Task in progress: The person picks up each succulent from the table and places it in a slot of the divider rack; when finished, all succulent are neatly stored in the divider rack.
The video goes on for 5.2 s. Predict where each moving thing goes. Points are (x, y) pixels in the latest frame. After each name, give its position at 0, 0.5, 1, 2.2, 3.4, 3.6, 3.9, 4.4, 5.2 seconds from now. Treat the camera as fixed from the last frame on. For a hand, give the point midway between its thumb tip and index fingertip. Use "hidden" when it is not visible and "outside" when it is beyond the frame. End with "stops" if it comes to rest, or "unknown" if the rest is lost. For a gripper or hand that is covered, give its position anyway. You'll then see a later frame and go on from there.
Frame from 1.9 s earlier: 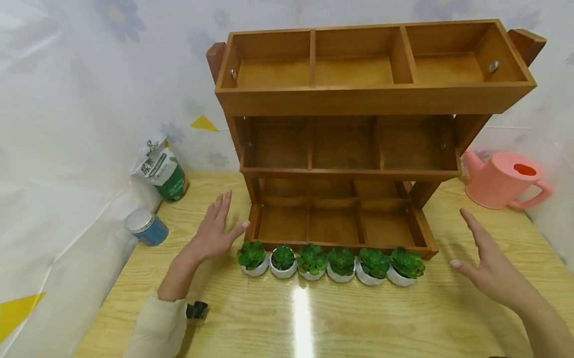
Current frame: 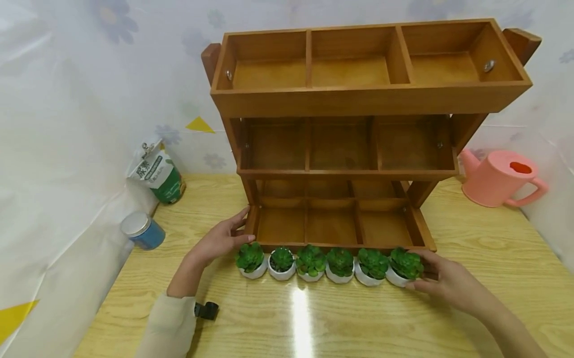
succulent in white pot: (404, 267) (404, 268) (415, 257) (408, 226) (386, 226) stops
right hand: (406, 268) (406, 267) (421, 258) (413, 227) (393, 224) (393, 224) (392, 222) (404, 218) (419, 244)

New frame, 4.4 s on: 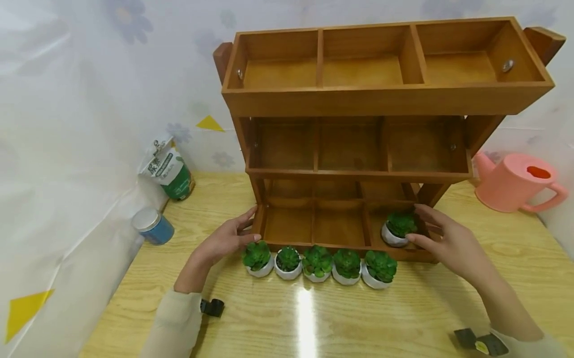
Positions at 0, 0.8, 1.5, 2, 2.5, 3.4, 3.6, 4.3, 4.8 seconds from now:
succulent in white pot: (379, 270) (379, 270) (379, 270) (379, 270) (378, 272) (383, 270) (385, 267) (387, 251) (380, 241)
right hand: (413, 221) (429, 247) (407, 268) (388, 270) (381, 272) (386, 268) (390, 265) (393, 249) (388, 239)

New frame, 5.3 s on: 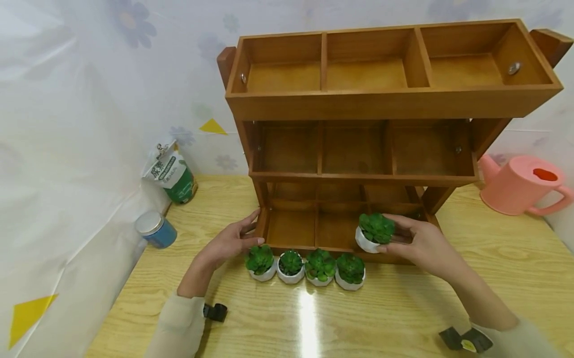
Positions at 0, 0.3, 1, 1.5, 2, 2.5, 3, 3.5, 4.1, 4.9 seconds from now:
succulent in white pot: (375, 233) (367, 226) (351, 223) (342, 223) stops
right hand: (381, 232) (373, 226) (357, 221) (347, 222) (342, 224) (345, 222) (356, 220) (378, 235) (379, 262) (363, 271)

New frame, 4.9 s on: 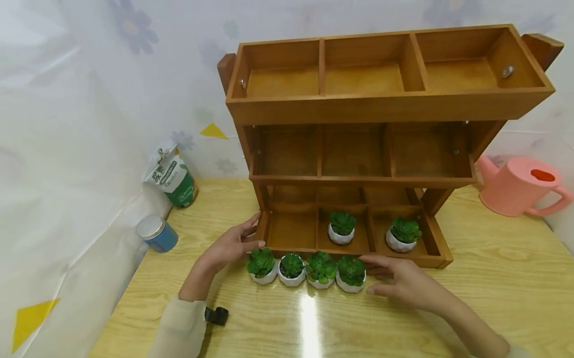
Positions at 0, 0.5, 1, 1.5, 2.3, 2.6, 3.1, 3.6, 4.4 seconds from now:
succulent in white pot: (351, 273) (351, 275) (351, 276) (353, 276) (355, 258) (349, 250) (335, 238) (319, 228) (296, 226)
right hand: (364, 273) (359, 274) (354, 275) (357, 275) (361, 255) (355, 249) (341, 237) (325, 226) (299, 225)

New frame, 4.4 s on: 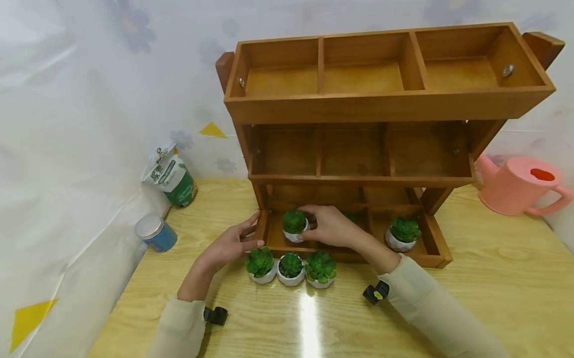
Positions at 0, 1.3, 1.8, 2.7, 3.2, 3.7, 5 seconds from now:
right hand: (298, 225) (290, 225) (311, 217) (349, 242) (342, 263) (335, 266) (322, 275)

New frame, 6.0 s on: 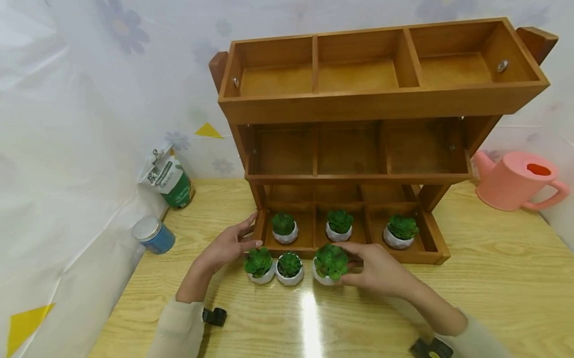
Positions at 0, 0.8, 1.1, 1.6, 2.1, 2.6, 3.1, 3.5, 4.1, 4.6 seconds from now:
light green succulent in white pot: (330, 265) (352, 243) (364, 233) (382, 213) (406, 183) (431, 145) (417, 146) (428, 149) (428, 157) (428, 157)
right hand: (333, 264) (359, 242) (371, 233) (393, 214) (414, 185) (440, 149) (429, 145) (434, 143) (454, 158) (425, 204)

